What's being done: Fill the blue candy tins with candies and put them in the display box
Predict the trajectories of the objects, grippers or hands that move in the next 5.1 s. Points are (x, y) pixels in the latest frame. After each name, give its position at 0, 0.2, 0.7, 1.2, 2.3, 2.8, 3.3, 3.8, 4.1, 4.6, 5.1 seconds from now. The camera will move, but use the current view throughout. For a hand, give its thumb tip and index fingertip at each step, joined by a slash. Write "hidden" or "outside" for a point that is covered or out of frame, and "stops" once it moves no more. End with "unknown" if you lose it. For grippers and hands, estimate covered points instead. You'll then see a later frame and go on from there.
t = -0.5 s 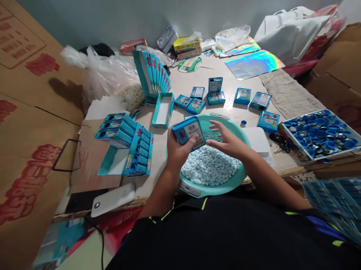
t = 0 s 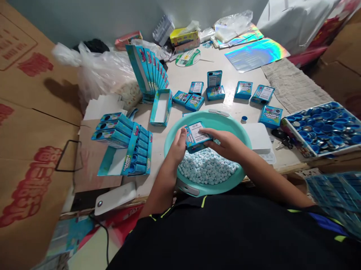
blue candy tin: (197, 137) (201, 138) (201, 146) (189, 135) (190, 136) (190, 136) (190, 136) (190, 137) (190, 137) (188, 139) (181, 137)
left hand: (185, 125)/(189, 125) (190, 129)/(190, 127) (209, 161)/(204, 134) (203, 141)/(189, 125) (204, 142)/(191, 125) (204, 142)/(191, 125) (204, 141)/(191, 125) (204, 142)/(191, 125) (204, 143)/(193, 125) (187, 129)/(186, 122) (160, 128)/(174, 119)
right hand: (205, 142)/(198, 131) (209, 134)/(203, 130) (209, 140)/(199, 134) (208, 169)/(205, 156) (205, 151)/(201, 153) (206, 160)/(203, 155) (208, 166)/(206, 155) (207, 153)/(205, 157) (205, 153)/(202, 149) (206, 164)/(206, 155) (202, 178)/(207, 161)

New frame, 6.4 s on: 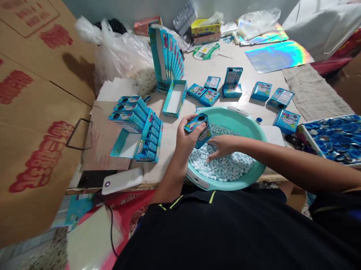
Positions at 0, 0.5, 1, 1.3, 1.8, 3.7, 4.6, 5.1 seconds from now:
blue candy tin: (199, 130) (203, 133) (207, 132) (209, 134) (221, 128) (221, 137) stops
handful of pale blue candies: hidden hidden hidden (223, 151) (246, 113) (236, 124) (233, 125) (233, 126)
left hand: (205, 123)/(198, 116) (212, 129)/(205, 120) (216, 138)/(212, 125) (216, 140)/(216, 126) (227, 132)/(230, 116) (228, 142)/(230, 135) (220, 131)/(224, 131) (223, 131)/(223, 129)
right hand: (206, 162)/(206, 146) (216, 186)/(207, 159) unknown

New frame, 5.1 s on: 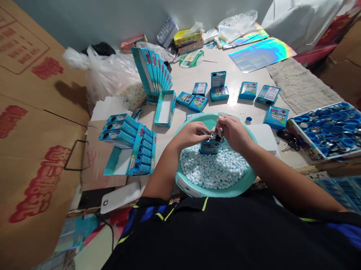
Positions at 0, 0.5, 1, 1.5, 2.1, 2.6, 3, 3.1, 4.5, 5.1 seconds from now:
left hand: (211, 138)/(212, 135) (211, 137)/(210, 138) (211, 138)/(213, 139) (208, 139)/(214, 139) (209, 138)/(213, 138) (209, 137)/(212, 138) (209, 137)/(213, 137) (209, 137)/(212, 137) (210, 141)/(201, 137) (209, 146)/(209, 134)
right hand: (217, 118)/(221, 129) (215, 117)/(218, 125) (216, 117)/(216, 125) (221, 112)/(219, 123) (214, 120)/(213, 132) (214, 119)/(210, 133) (213, 124)/(207, 133) (214, 125)/(207, 134) (217, 134)/(205, 127) (214, 129)/(211, 127)

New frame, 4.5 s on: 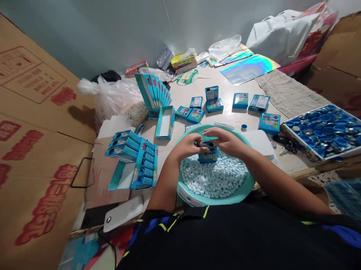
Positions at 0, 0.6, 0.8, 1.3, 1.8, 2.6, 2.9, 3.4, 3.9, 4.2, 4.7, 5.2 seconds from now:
blue candy tin: (208, 152) (208, 153) (206, 147) (200, 137) (202, 140) (205, 144) (208, 152) stops
handful of pale blue candies: hidden hidden hidden hidden hidden (213, 152) (220, 136) (216, 144) hidden hidden hidden hidden
left hand: (209, 150)/(200, 147) (208, 155)/(208, 143) (205, 149)/(204, 142) (202, 141)/(199, 134) (204, 146)/(200, 138) (206, 149)/(204, 142) (212, 157)/(210, 146) (210, 157)/(211, 146) (208, 155)/(207, 149) stops
right hand: (214, 143)/(202, 137) (211, 138)/(209, 137) (215, 137)/(213, 140) (204, 178)/(209, 163) unknown

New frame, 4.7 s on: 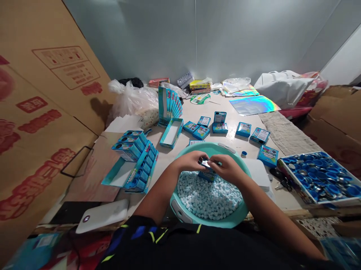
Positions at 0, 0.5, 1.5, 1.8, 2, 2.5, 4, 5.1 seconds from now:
blue candy tin: (208, 170) (208, 169) (208, 169) (208, 169) (208, 169) (208, 169) (215, 154) (215, 155)
left hand: (208, 171)/(208, 164) (208, 171)/(208, 164) (208, 170)/(207, 164) (208, 170)/(207, 164) (208, 170)/(207, 164) (206, 171)/(208, 163) (202, 172)/(203, 162) (199, 179)/(201, 176)
right hand: (208, 162)/(211, 169) (208, 160)/(214, 168) (208, 159)/(217, 168) (209, 158)/(218, 167) (209, 158)/(218, 167) (210, 157)/(219, 167) (214, 154)/(224, 149) (214, 155)/(217, 143)

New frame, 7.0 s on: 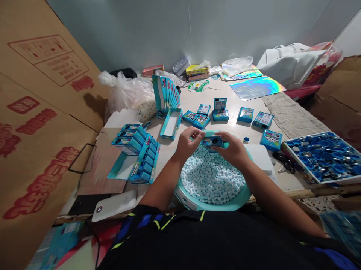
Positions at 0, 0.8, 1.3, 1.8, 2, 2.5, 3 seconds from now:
left hand: (206, 133)/(202, 137) (202, 171)/(204, 159) (200, 176)/(204, 163) (203, 169)/(200, 165) (206, 164)/(204, 162) (204, 141)/(201, 143) (211, 144)/(213, 141)

